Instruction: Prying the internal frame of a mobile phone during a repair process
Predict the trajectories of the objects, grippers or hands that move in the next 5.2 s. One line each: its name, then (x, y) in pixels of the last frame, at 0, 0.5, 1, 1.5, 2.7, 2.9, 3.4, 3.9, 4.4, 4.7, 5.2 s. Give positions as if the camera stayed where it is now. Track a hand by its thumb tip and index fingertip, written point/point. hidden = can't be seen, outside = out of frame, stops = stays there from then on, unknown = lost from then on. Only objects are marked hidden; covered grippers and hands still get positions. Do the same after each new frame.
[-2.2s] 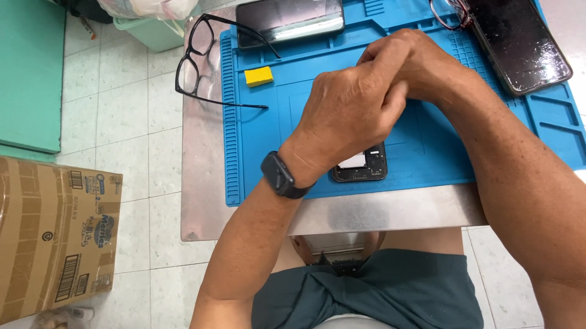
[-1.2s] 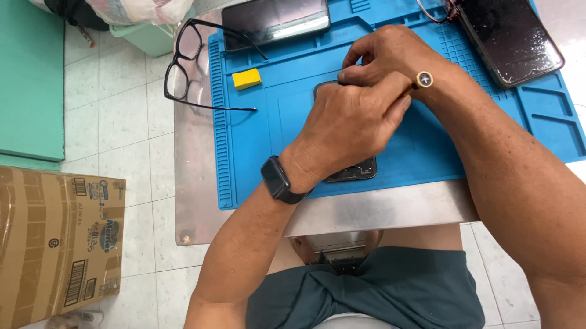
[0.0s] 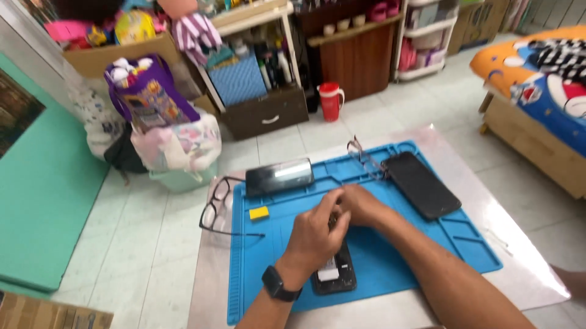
left hand: (347, 216)/(344, 189) (348, 215)/(338, 200) (352, 215)/(344, 209) (349, 208)/(349, 197) (339, 212)/(335, 204) (340, 214)/(350, 192) (341, 215)/(353, 195) (341, 212)/(353, 199) (349, 209)/(343, 201) (340, 210)/(346, 198) (347, 216)/(350, 200)
right hand: (334, 208)/(345, 213) (329, 212)/(336, 215) (331, 215)/(329, 213) (325, 211)/(335, 214) (329, 211)/(337, 214) (334, 211)/(337, 211) (329, 209)/(331, 212) (332, 210)/(330, 213) (332, 210)/(334, 211) (340, 213)/(332, 207) (330, 213)/(327, 205)

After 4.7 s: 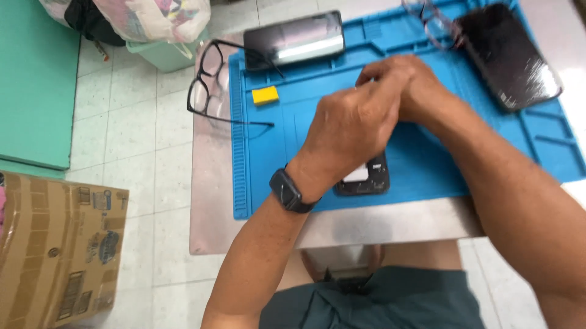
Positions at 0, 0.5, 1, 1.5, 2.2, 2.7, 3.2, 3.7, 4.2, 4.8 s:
left hand: (388, 95)/(405, 75) (397, 104)/(408, 80) (393, 112)/(418, 83) (412, 117)/(418, 94) (375, 101)/(395, 73) (367, 104)/(390, 88) (372, 107)/(392, 94) (375, 122)/(386, 107) (384, 123)/(384, 112) (404, 127)/(393, 117)
right hand: (374, 102)/(363, 93) (362, 101)/(359, 90) (365, 101)/(364, 101) (366, 103)/(362, 104) (372, 94)/(388, 98) (370, 91)/(379, 100) (373, 94)/(382, 102) (357, 97)/(360, 98) (365, 96)/(358, 91) (357, 99)/(364, 106)

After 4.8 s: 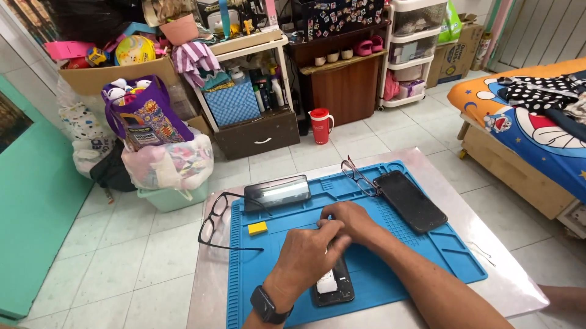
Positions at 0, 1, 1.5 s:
left hand: (346, 240)/(338, 233) (333, 245)/(343, 232) (333, 243)/(336, 235)

